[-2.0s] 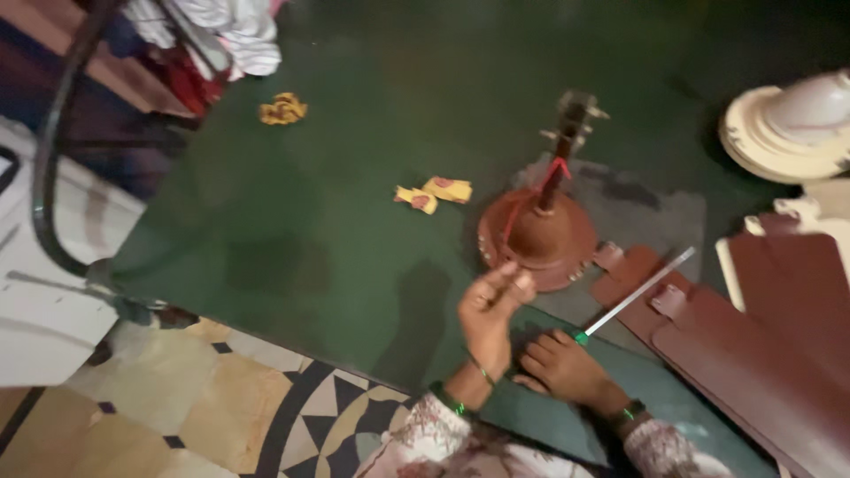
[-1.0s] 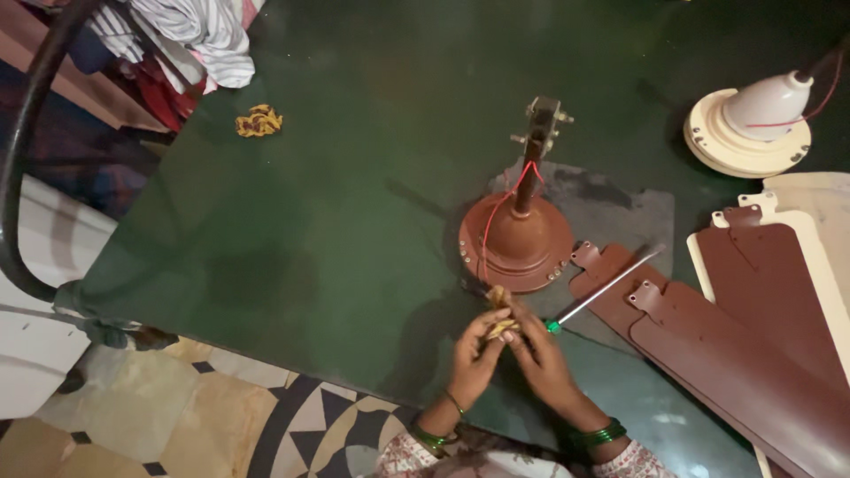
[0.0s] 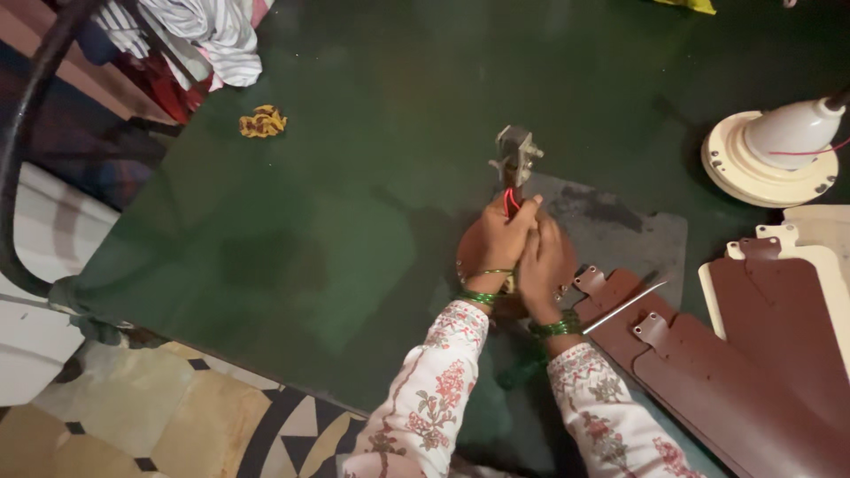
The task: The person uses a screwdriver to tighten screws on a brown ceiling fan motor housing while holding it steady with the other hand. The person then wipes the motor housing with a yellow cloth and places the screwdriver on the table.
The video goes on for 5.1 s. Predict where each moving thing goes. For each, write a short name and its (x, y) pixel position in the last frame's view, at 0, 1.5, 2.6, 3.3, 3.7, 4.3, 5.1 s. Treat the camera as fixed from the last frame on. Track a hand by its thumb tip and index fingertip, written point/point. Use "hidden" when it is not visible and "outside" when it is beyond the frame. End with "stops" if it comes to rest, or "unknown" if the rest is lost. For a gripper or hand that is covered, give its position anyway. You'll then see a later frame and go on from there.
brown ceiling fan motor housing with rod: (514, 256) (512, 253) (519, 257) (517, 259) (519, 267) (513, 261) (460, 245)
yellow patterned cloth strip: hidden (519, 318) hidden (522, 320) (551, 319) (571, 301) (523, 281)
left hand: (534, 201)/(527, 217) (529, 201)/(526, 201) (488, 312)/(476, 288) (497, 309)/(476, 277) (545, 257)/(499, 222) (462, 204)/(457, 190) (371, 197)/(384, 189)
right hand: (535, 226)/(535, 210) (528, 300)/(552, 271) (522, 314)/(548, 287) (533, 306)/(532, 287) (559, 284)/(569, 277) (551, 284)/(573, 262) (487, 319)/(505, 289)

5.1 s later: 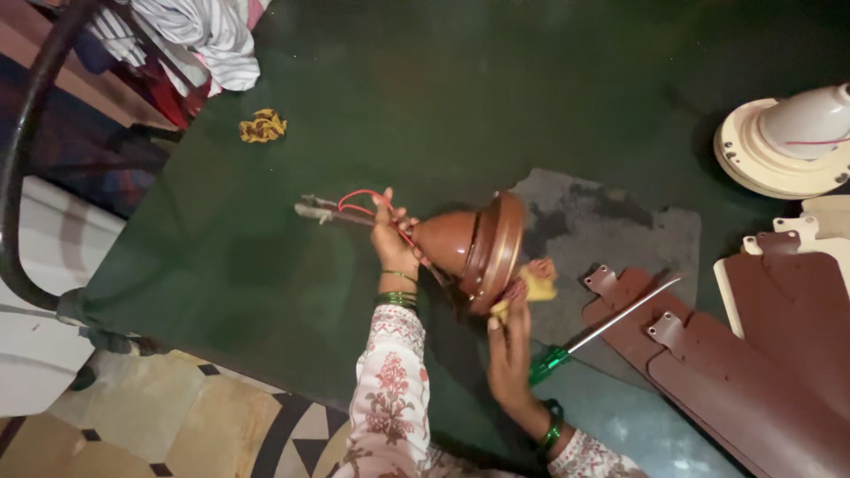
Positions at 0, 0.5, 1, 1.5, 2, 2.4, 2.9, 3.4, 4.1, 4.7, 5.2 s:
brown ceiling fan motor housing with rod: (465, 247) (450, 250) (446, 243) (448, 244) (452, 230) (468, 229) (527, 231) (541, 240) (546, 245) stops
yellow patterned cloth strip: (529, 285) (508, 186) (485, 265) (510, 239) (494, 192) (511, 259) (591, 267) (647, 286) (528, 330) (574, 354) (590, 355)
green-handled screwdriver: (594, 333) (594, 333) (594, 333) (594, 333) (594, 333) (594, 333) (594, 333) (594, 333) (594, 333) (593, 351) (595, 345)
pair of brown fan blades: (750, 396) (750, 396) (750, 396) (750, 396) (750, 396) (750, 396) (750, 396) (750, 396) (750, 396) outside (838, 465)
left hand: (374, 198)/(388, 189) (362, 217)/(377, 205) (359, 215)/(373, 203) (357, 222)/(370, 209) (352, 222)/(365, 206) (362, 214)/(377, 196) (476, 183)/(493, 182) (560, 195)/(534, 169) (511, 334)/(527, 305) (567, 348)/(560, 340) (574, 353)/(570, 339)
right hand: (493, 322)/(511, 291) (522, 220)/(489, 208) (504, 278)/(491, 254) (491, 293)/(498, 263) (496, 166)/(462, 170) (527, 259)/(514, 235) (588, 249)/(590, 230) (621, 286)/(644, 278) (543, 346)/(562, 311) (645, 412)/(692, 329) (676, 394)/(730, 323)

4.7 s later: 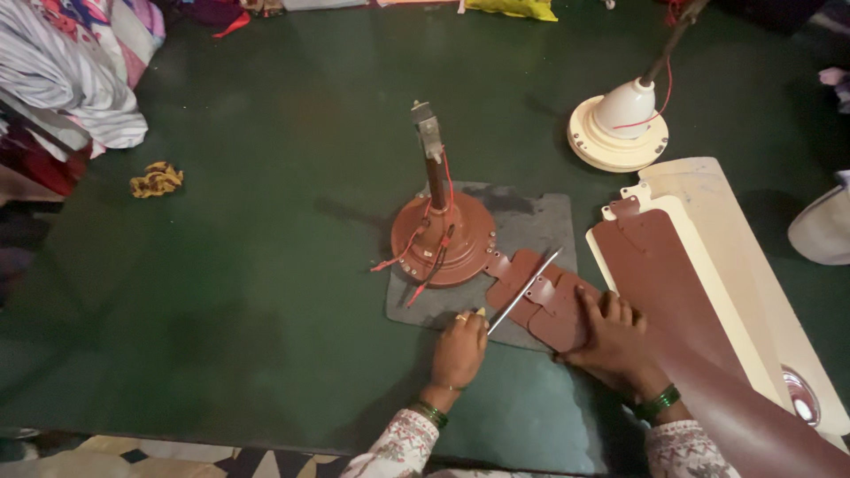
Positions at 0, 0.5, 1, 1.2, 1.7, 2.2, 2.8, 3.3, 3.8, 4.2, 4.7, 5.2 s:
brown ceiling fan motor housing with rod: (442, 234) (442, 234) (442, 234) (442, 234) (434, 226) (427, 201) (470, 171) stops
yellow patterned cloth strip: (478, 315) (485, 309) (440, 313) (473, 305) (474, 282) (489, 255) (509, 220) stops
crumpled yellow and maroon cloth: (157, 181) (157, 181) (157, 181) (157, 181) (157, 181) (157, 181) (157, 181) (157, 181) (157, 181) (398, 164) (489, 249) (542, 271)
green-handled screwdriver: (502, 317) (501, 309) (472, 310) (497, 307) (546, 282) (530, 248) (545, 227) stops
pair of brown fan blades: (677, 378) (691, 360) (685, 325) (658, 301) stops
left hand: (487, 325)/(480, 319) (492, 327)/(487, 315) (448, 338)/(445, 323) (467, 326)/(472, 303) (500, 318)/(490, 288) (489, 282)/(480, 274) (431, 270)/(424, 257) (414, 134)/(379, 121) (396, 50)/(361, 30) (437, 201)/(420, 181) (518, 299)/(519, 286) (558, 278)/(546, 251)
right hand: (558, 363)/(578, 284) (580, 343)/(604, 274) (582, 254)/(632, 212) (474, 210)/(498, 160) (426, 173)/(428, 178) (418, 142)/(429, 136) (408, 232)/(415, 214) (446, 307)/(466, 267) (464, 333)/(488, 285) (458, 326)/(478, 285) (510, 272)/(508, 255) (555, 276)/(556, 257)

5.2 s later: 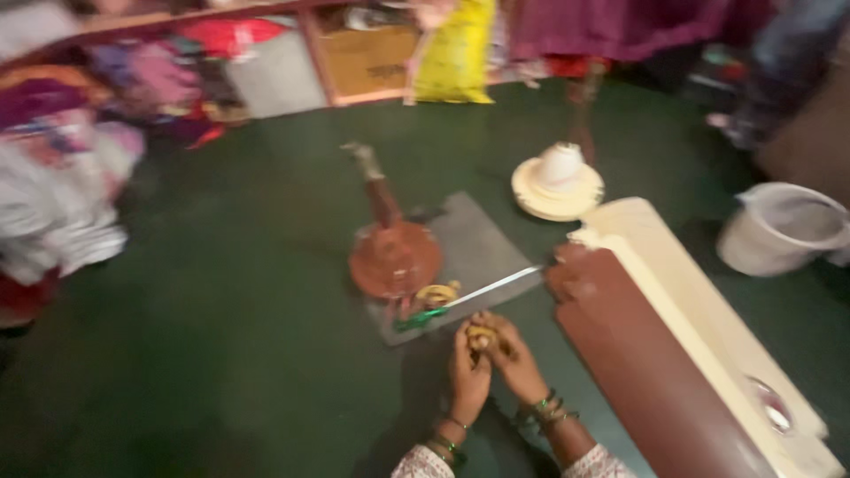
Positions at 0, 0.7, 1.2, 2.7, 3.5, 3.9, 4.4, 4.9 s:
crumpled yellow and maroon cloth: (481, 337) (738, 217) (758, 225) (622, 319) (538, 354) (564, 370) (558, 381) (514, 364)
left hand: (488, 344)/(474, 319) (604, 350)/(604, 330) (592, 345)/(595, 335) (462, 331)/(531, 296) (416, 377)/(493, 320) (395, 380)/(500, 328) (388, 400)/(492, 335) (433, 425)/(446, 324)
right hand: (484, 343)/(483, 324) (708, 233)/(745, 207) (741, 233)/(739, 224) (615, 298)/(585, 278) (544, 346)/(529, 323) (608, 339)/(537, 331) (614, 348)/(539, 342) (558, 354)/(528, 328)

